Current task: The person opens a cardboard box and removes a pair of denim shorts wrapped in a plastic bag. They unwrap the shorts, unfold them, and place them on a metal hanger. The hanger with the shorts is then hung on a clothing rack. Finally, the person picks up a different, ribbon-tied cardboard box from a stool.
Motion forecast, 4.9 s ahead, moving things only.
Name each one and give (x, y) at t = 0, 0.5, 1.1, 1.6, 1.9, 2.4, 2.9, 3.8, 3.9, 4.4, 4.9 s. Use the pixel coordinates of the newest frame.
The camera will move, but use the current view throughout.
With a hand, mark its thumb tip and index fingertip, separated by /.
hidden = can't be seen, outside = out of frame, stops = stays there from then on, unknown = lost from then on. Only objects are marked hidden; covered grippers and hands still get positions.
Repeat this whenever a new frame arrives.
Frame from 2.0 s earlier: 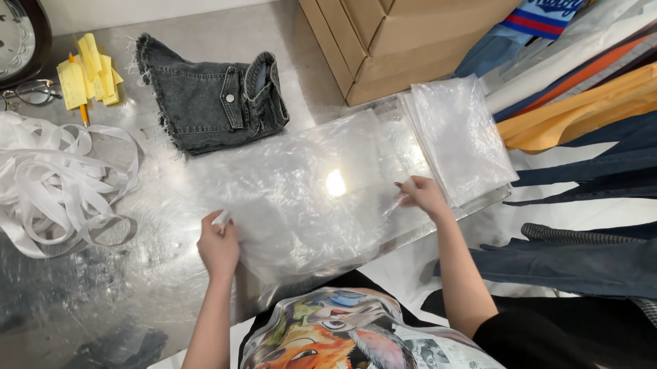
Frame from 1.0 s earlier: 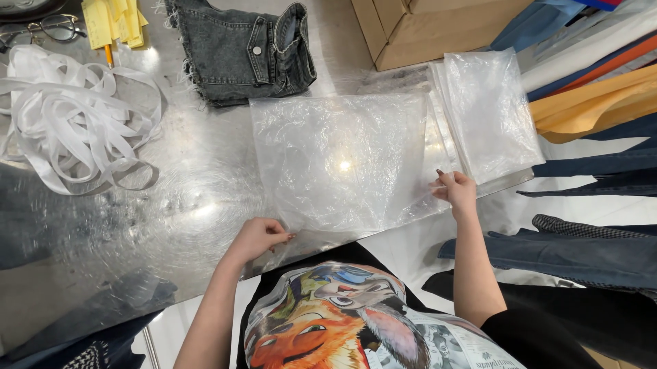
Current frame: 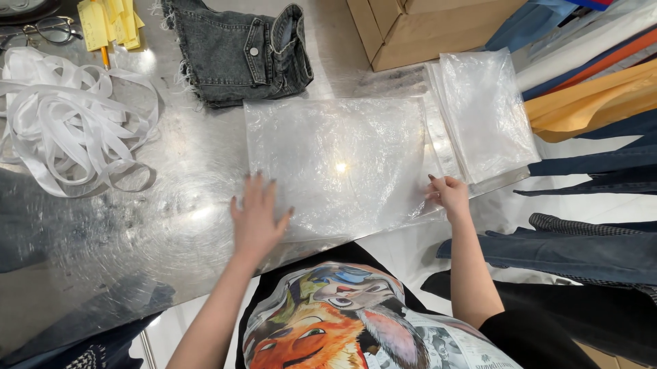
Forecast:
clear plastic bag: (341, 169) (343, 164) (299, 165) (300, 166) (305, 176) (406, 152) (486, 101) (491, 104) stops
dark gray denim shorts: (241, 55) (241, 55) (241, 55) (241, 55) (241, 55) (241, 55) (241, 55) (242, 55) (243, 57) (282, 88) (366, 127)
left hand: (293, 207)/(275, 181) (298, 213)/(286, 185) (234, 182)/(246, 171) (272, 179)/(252, 166) (269, 177)/(253, 172) (375, 148)/(368, 155) (471, 109)/(458, 116) (296, 112)/(287, 105) (291, 99)/(272, 86) (304, 96)/(297, 97) (289, 97)/(287, 92)
right hand: (430, 177)/(430, 185) (435, 163)/(436, 174) (259, 209)/(267, 206) (304, 188)/(305, 157) (344, 167)/(361, 152) (454, 135)/(452, 134) (530, 87)/(543, 70) (302, 64)/(314, 62) (292, 70)/(304, 70) (336, 109)/(336, 108) (445, 120)/(448, 121)

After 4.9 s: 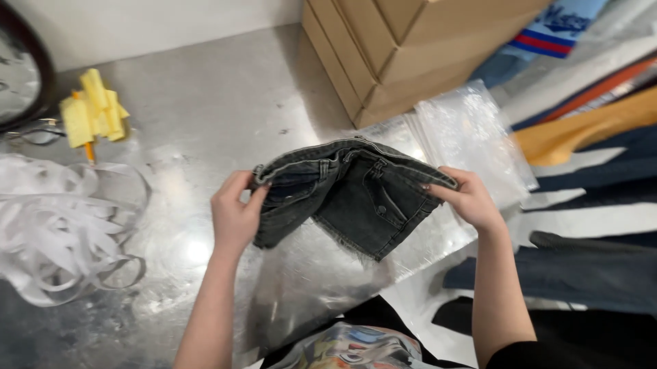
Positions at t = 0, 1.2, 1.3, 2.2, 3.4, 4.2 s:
dark gray denim shorts: (349, 195) (522, 344) (527, 353) outside outside outside
left hand: (266, 185)/(263, 181) (470, 337)/(461, 321) (476, 342)/(470, 326) (552, 363)/(548, 350) (633, 305)/(621, 315) outside/(642, 264)
right hand: (425, 188)/(428, 189) outside outside outside outside outside

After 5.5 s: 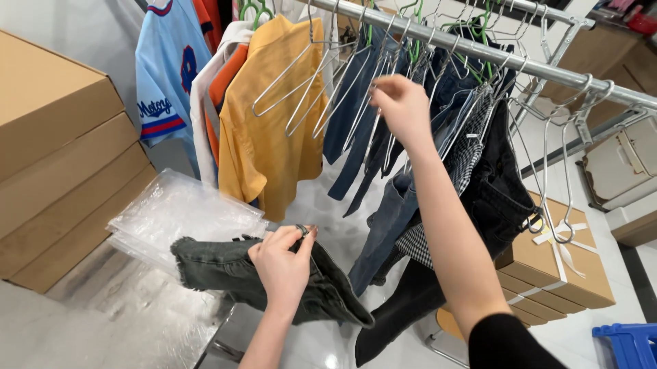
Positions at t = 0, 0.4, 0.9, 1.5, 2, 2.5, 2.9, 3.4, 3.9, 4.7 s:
dark gray denim shorts: (269, 277) (280, 265) (279, 260) (283, 259) (291, 261) (316, 272) (321, 284) (322, 285) (327, 286) (328, 281)
metal wire hanger: (382, 108) (385, 85) (386, 92) (394, 104) (420, 204) (439, 274) (447, 276) (441, 277) (442, 289) (419, 283)
left hand: (312, 232)/(310, 243) (317, 229)/(313, 239) (316, 226)/(316, 233) (318, 226)/(319, 231) (320, 231)/(321, 223) (326, 242)/(330, 231) (325, 249)/(327, 240) (326, 252)/(329, 240) (333, 257)/(336, 250) (341, 256)/(328, 239)
right hand: (377, 91)/(371, 81) (360, 85)/(394, 63) (377, 83)/(371, 70) (392, 92)/(385, 78) (440, 209)/(437, 198) (471, 281)/(463, 273) (480, 282)/(473, 276) (460, 283)/(455, 279) (437, 291)/(436, 292) (415, 281)/(420, 285)

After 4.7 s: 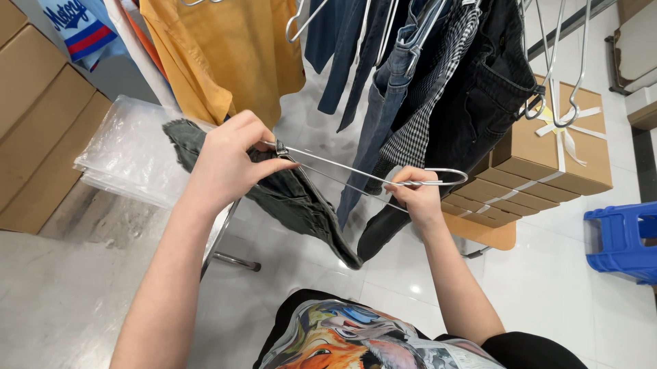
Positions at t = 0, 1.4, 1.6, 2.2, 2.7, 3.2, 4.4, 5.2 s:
dark gray denim shorts: (277, 195) (275, 168) (273, 174) (273, 215) (277, 223) (296, 217) stops
metal wire hanger: (385, 187) (328, 109) (322, 115) (281, 155) (270, 177) (294, 186) (292, 197) (313, 183)
left hand: (290, 167)/(270, 149) (246, 131)/(201, 154) (233, 143)/(188, 168) (205, 197)/(169, 232) (199, 228)/(172, 268) (231, 252)/(209, 280) (237, 248)/(212, 273) (233, 192)/(212, 200)
right hand: (384, 185)/(389, 189) (361, 197)/(364, 186) (368, 193)/(367, 190) (366, 180)/(369, 178) (364, 156)/(361, 142) (382, 117)/(359, 125) (361, 139)/(358, 147) (345, 181)/(358, 195)

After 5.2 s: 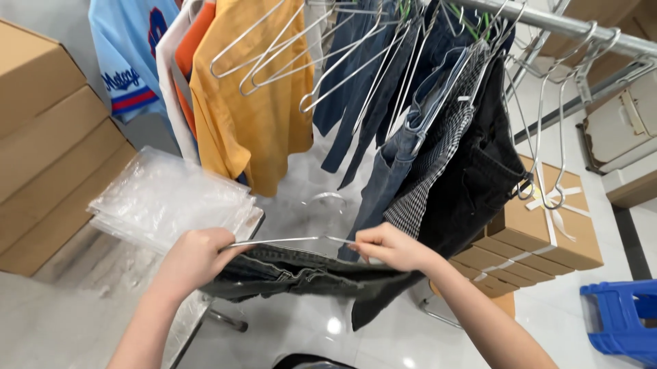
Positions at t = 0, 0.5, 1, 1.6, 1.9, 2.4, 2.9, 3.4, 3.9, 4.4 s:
dark gray denim shorts: (303, 277) (335, 267) (361, 269) (362, 242) (374, 205) (365, 153) (373, 135) stops
metal wire hanger: (321, 244) (347, 230) (372, 229) (383, 197) (398, 133) (406, 73) (398, 81) stops
bunch of empty metal hangers: (313, 56) (313, 56) (320, 52) (296, 40) (282, 29) (296, 43) (290, 46) stops
left hand: (246, 248)/(226, 255) (292, 160)/(298, 135) (409, 96)/(381, 90) (307, 64)/(310, 74) (269, 51)/(271, 61) (292, 82)/(280, 81) (276, 124)/(269, 112) (222, 258)/(215, 256) (218, 364)/(205, 367) outside
right hand: (354, 245)/(366, 260) (374, 246)/(393, 267) (385, 244)/(399, 267) (392, 215)/(399, 235) (400, 145)/(404, 154) (406, 55)/(407, 62) (377, 103)/(400, 82) (284, 217)/(278, 202) (272, 310)/(263, 296) outside

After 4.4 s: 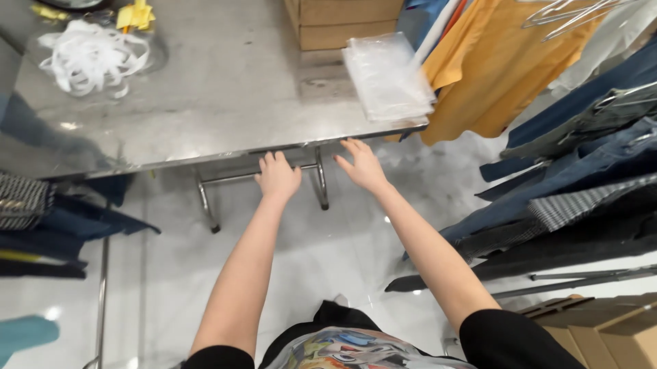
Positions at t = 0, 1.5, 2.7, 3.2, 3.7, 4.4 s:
cardboard box tied with white ribbon: (631, 338) (631, 338) (631, 338) (631, 338) (631, 338) outside
left hand: (296, 169)/(281, 159) outside outside outside outside outside
right hand: (337, 158)/(341, 143) outside outside outside outside outside

